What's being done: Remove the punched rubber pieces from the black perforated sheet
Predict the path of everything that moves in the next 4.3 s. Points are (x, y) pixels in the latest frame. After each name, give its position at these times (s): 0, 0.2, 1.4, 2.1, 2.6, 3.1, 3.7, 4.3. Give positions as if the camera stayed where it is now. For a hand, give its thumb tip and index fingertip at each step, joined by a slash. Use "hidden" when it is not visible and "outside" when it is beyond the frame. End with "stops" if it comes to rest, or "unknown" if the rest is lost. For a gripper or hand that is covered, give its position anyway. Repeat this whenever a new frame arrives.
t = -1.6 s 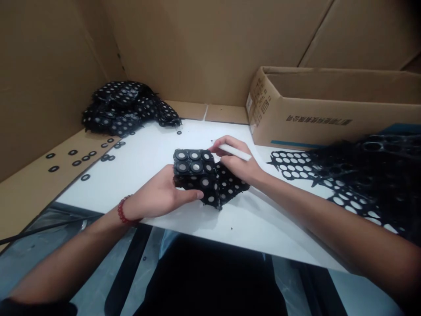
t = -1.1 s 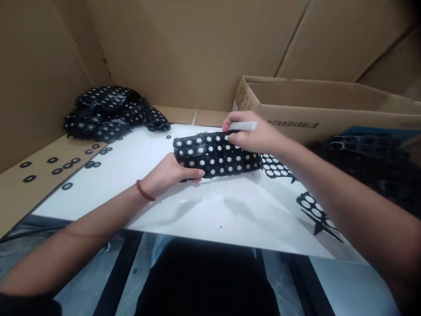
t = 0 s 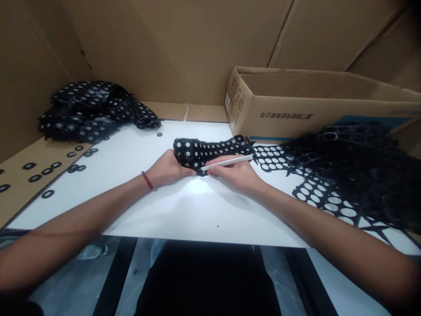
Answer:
white pen-shaped tool: (227, 162) (227, 164) (226, 165) (224, 166) (236, 156) (240, 155) (236, 158) (236, 161)
left hand: (198, 173)/(196, 165) (198, 173)/(197, 164) (199, 172)/(198, 157) (198, 172)/(197, 159) (197, 168)/(198, 155) (207, 167)/(207, 162) (205, 170)/(205, 162) (206, 172)/(206, 158)
right hand: (212, 168)/(207, 167) (211, 168)/(206, 167) (211, 169)/(206, 168) (212, 170)/(209, 175) (220, 157)/(213, 155) (223, 159)/(216, 158) (220, 163)/(213, 163) (220, 167)/(211, 167)

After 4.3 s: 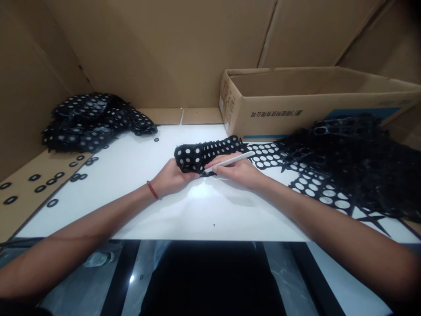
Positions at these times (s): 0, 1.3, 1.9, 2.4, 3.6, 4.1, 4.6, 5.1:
black perforated rubber sheet: (207, 154) (206, 153) (205, 161) (208, 162) (208, 160) (208, 166) stops
white pen-shaped tool: (230, 162) (223, 160) (232, 151) (238, 149) (243, 159) (240, 160) (235, 164) (234, 166)
left hand: (201, 174)/(201, 160) (202, 176)/(201, 162) (197, 173)/(195, 161) (209, 176)/(199, 171) (205, 175)/(209, 173) (200, 175)/(205, 172) (205, 171)/(209, 168) (205, 172)/(209, 169)
right hand: (214, 168)/(206, 168) (212, 170)/(204, 172) (216, 155)/(209, 154) (222, 152)/(215, 150) (223, 161)/(219, 160) (222, 162)/(217, 161) (217, 169)/(218, 169) (218, 170)/(218, 170)

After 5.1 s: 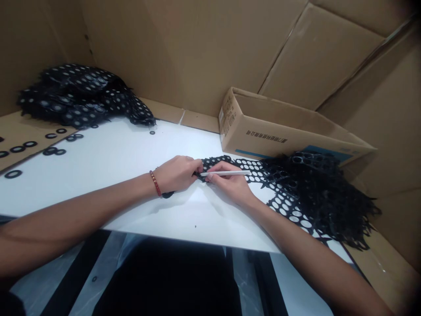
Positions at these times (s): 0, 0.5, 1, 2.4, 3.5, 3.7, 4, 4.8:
white pen-shaped tool: (225, 174) (223, 178) (221, 184) (222, 178) (240, 173) (235, 176) (233, 177) (230, 180)
left hand: (196, 174)/(200, 172) (196, 175)/(199, 173) (195, 175)/(198, 173) (194, 174)/(198, 173) (204, 178)/(204, 178) stops
right hand: (209, 174)/(209, 174) (209, 178)/(207, 179) (208, 180)/(206, 181) (211, 178)/(209, 183) (224, 173)/(224, 177) (221, 178)/(219, 180) (218, 179)/(216, 180) (215, 180)/(213, 181)

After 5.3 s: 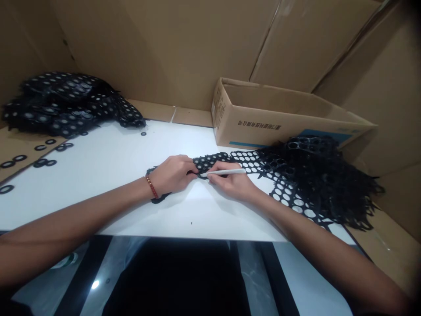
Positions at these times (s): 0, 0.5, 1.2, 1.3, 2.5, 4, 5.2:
black perforated rubber sheet: (197, 165) (205, 164) (205, 164) (205, 164) (204, 164) (204, 165) (190, 166)
white pen-shaped tool: (222, 173) (239, 166) (234, 170) stops
left hand: (197, 174)/(197, 174) (206, 179)/(204, 172) (203, 173)/(203, 175) (203, 173)/(203, 175) (205, 173)/(204, 174) (205, 173)/(205, 174) (202, 179)/(197, 176)
right hand: (211, 177)/(208, 179) (225, 170)/(224, 172) (221, 173)/(219, 174) (220, 173)/(218, 175) (220, 172)/(218, 173) (216, 174)/(213, 176) (217, 173)/(215, 174)

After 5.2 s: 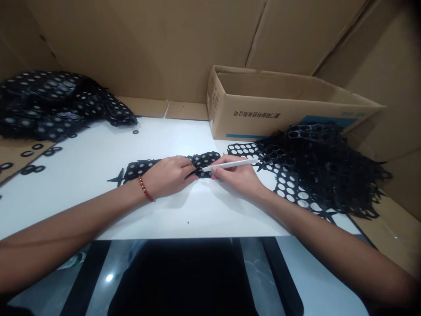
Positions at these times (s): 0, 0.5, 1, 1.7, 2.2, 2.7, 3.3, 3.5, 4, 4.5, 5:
white pen-shaped tool: (230, 165) (227, 168) (227, 168) (225, 172) (225, 170) (222, 174) (238, 161) (237, 162) (236, 164) (234, 166) (230, 169)
right hand: (212, 169)/(211, 170) (209, 171)/(207, 172) (208, 173)/(206, 174) (208, 176)/(205, 177) (207, 174)/(206, 177) (206, 177)/(203, 178) (220, 167)/(220, 169) (218, 168)/(218, 170) (218, 169)/(217, 171) (216, 171)/(215, 173) (212, 173)/(209, 173)

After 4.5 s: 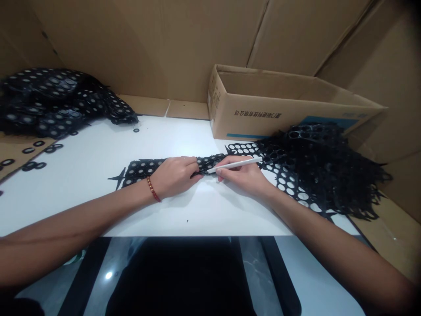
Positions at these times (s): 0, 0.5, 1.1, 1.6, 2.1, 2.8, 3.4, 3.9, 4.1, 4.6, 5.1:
white pen-shaped tool: (234, 165) (230, 168) (228, 172) (228, 172) (224, 170) (245, 161) (237, 171) stops
left hand: (203, 175)/(193, 175) (203, 177)/(195, 175) (204, 177)/(196, 175) (204, 177)/(195, 176) (205, 177)/(195, 175) (202, 180)/(198, 172) (205, 178)/(203, 176) stops
right hand: (216, 170)/(215, 172) (212, 172)/(209, 172) (210, 175)/(206, 175) (210, 176)/(207, 176) (207, 175)/(203, 176) (223, 167)/(223, 169) (220, 175)/(216, 175) stops

